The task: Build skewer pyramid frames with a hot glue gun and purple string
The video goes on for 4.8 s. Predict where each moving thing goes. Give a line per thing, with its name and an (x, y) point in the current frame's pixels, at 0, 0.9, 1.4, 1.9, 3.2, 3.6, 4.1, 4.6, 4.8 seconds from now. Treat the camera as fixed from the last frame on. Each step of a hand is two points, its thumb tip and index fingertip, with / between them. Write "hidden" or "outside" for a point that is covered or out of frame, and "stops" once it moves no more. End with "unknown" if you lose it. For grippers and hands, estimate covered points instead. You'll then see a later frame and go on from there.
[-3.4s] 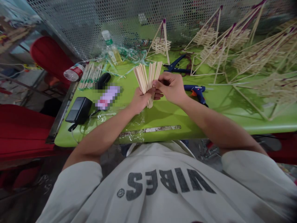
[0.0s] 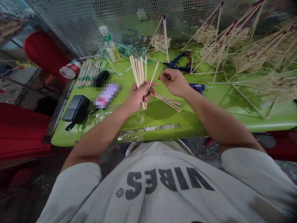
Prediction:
bundle of wooden sticks: (141, 79) (148, 84) (134, 78) (134, 76) (142, 79) (140, 79) (147, 82) (148, 86) (135, 77)
few wooden sticks: hidden (160, 80) (182, 74) (168, 101) hidden hidden hidden hidden hidden
few wooden sticks: hidden hidden hidden hidden (168, 77) (165, 98) (158, 112) stops
few wooden sticks: hidden hidden hidden hidden hidden hidden hidden (159, 86) (174, 71)
left hand: (150, 79)/(156, 85) (158, 88)/(159, 93) (147, 75)/(151, 83) (138, 70)/(146, 81) (151, 78)/(155, 86) (147, 75)/(155, 82) (155, 84)/(162, 90) (159, 87)/(163, 94) (145, 75)/(152, 83)
right hand: (157, 78)/(160, 83) (153, 83)/(156, 89) (181, 54)/(180, 70) (155, 91)/(157, 94) (163, 68)/(171, 76) (161, 88)/(169, 90) (155, 77)/(160, 83) (154, 79)/(162, 85) (174, 58)/(180, 67)

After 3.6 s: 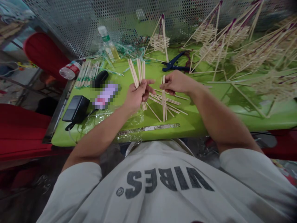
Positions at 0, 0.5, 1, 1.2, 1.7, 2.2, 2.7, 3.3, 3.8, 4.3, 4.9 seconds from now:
bundle of wooden sticks: (139, 79) (146, 81) (147, 86) (134, 77) (136, 79) (149, 85) (151, 88) (136, 78) (148, 85) (161, 106) (161, 106)
few wooden sticks: (164, 98) (157, 111) (157, 111) (157, 111) (157, 111) (157, 111) (157, 111) (157, 111) hidden hidden hidden
few wooden sticks: hidden hidden (158, 86) (173, 71) (169, 97) (171, 104) hidden hidden hidden hidden hidden
few wooden sticks: hidden hidden hidden hidden hidden hidden (157, 82) (165, 102) (160, 112) (160, 112) hidden
few wooden sticks: hidden hidden hidden hidden hidden hidden hidden hidden (153, 78) (164, 82) hidden
single wooden stick: hidden hidden hidden hidden hidden hidden hidden hidden hidden (143, 87) (151, 104)
left hand: (146, 75)/(154, 82) (154, 84)/(160, 90) (157, 87)/(162, 93) (144, 75)/(151, 83) (141, 75)/(147, 82) (156, 87)/(163, 93) (158, 90)/(164, 95) (141, 73)/(151, 78) (153, 81)/(159, 93) (150, 79)/(157, 88) (153, 108)/(150, 115)
right hand: (160, 88)/(168, 90) (154, 77)/(159, 83) (152, 79)/(160, 85) (173, 57)/(178, 66) (160, 85)/(169, 87) (152, 79)/(158, 83) (151, 82)/(159, 88) (160, 89)/(167, 91) (154, 82)/(160, 87) (164, 67)/(173, 79) (166, 85)/(174, 89)

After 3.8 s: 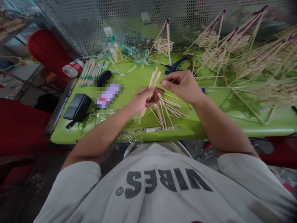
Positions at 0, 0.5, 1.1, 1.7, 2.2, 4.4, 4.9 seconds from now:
bundle of wooden sticks: (151, 87) (163, 108) (163, 108) (164, 106) (164, 108) stops
few wooden sticks: (156, 80) (168, 84) hidden hidden hidden hidden hidden
single wooden stick: hidden (146, 88) (153, 105) (155, 104) (158, 102) (151, 80) (149, 80)
left hand: (157, 83)/(162, 95) (154, 80)/(159, 89) (155, 110)/(151, 116) (155, 110)/(156, 114) (158, 107)/(158, 110) unknown
right hand: (158, 84)/(163, 89) (168, 70)/(176, 82) (168, 87)/(176, 92) (181, 101)/(180, 104) (171, 103)/(173, 106) (154, 96)/(150, 103) (153, 94)/(148, 102)

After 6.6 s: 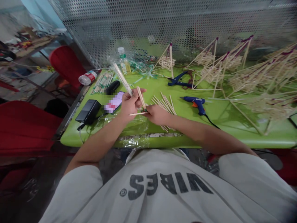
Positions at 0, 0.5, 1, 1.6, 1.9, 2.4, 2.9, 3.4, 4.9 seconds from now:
single wooden stick: (140, 114) (159, 91) (256, 56) hidden hidden hidden hidden hidden hidden
plastic-wrapped chopsticks: (124, 82) (136, 88) (152, 96) (134, 86) (151, 92) (152, 97) (151, 98) (155, 100) (143, 89)
pair of wooden chopsticks: (142, 99) (151, 94) (216, 65) hidden hidden hidden hidden hidden hidden
left hand: (139, 88)/(143, 93) (154, 101)/(153, 102) (159, 107)/(155, 111) (149, 90)/(143, 95) (161, 106)/(155, 108) (165, 109)/(155, 115) (162, 112)/(155, 114) (163, 115)/(157, 117) (152, 102)/(147, 105)
right hand: (144, 114)/(148, 116) (151, 94)/(153, 96) (258, 52)/(218, 58) (157, 100)/(159, 97) (157, 91)/(157, 93) (146, 96)/(153, 102) (143, 106)/(145, 108) (158, 88)/(160, 95) (164, 95)/(169, 95)

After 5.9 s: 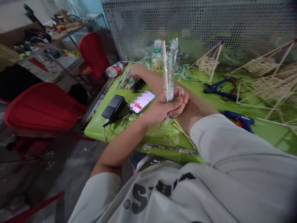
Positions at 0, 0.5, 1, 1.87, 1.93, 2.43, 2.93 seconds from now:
plastic-wrapped chopsticks: (168, 77) (166, 74) (148, 73) (167, 83) (168, 84) (184, 101) (187, 105)
plastic-wrapped chopsticks: hidden hidden (158, 49) (173, 77) (177, 79) (232, 91) (295, 104)
left hand: (188, 97)/(182, 103) (190, 95)/(181, 103) (165, 83)/(165, 89) unknown

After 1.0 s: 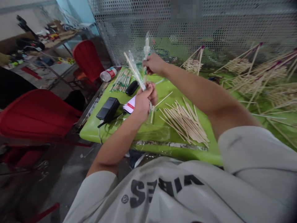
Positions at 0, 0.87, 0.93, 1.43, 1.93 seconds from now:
plastic-wrapped chopsticks: (137, 76) (154, 83) (156, 84) (169, 98) (172, 101)
plastic-wrapped chopsticks: (147, 55) (160, 78) (163, 79) (204, 87) (248, 94)
right hand: (140, 63)/(144, 68) (159, 109)/(169, 110) (160, 112)/(173, 113) (214, 61)/(203, 82) outside/(283, 50)

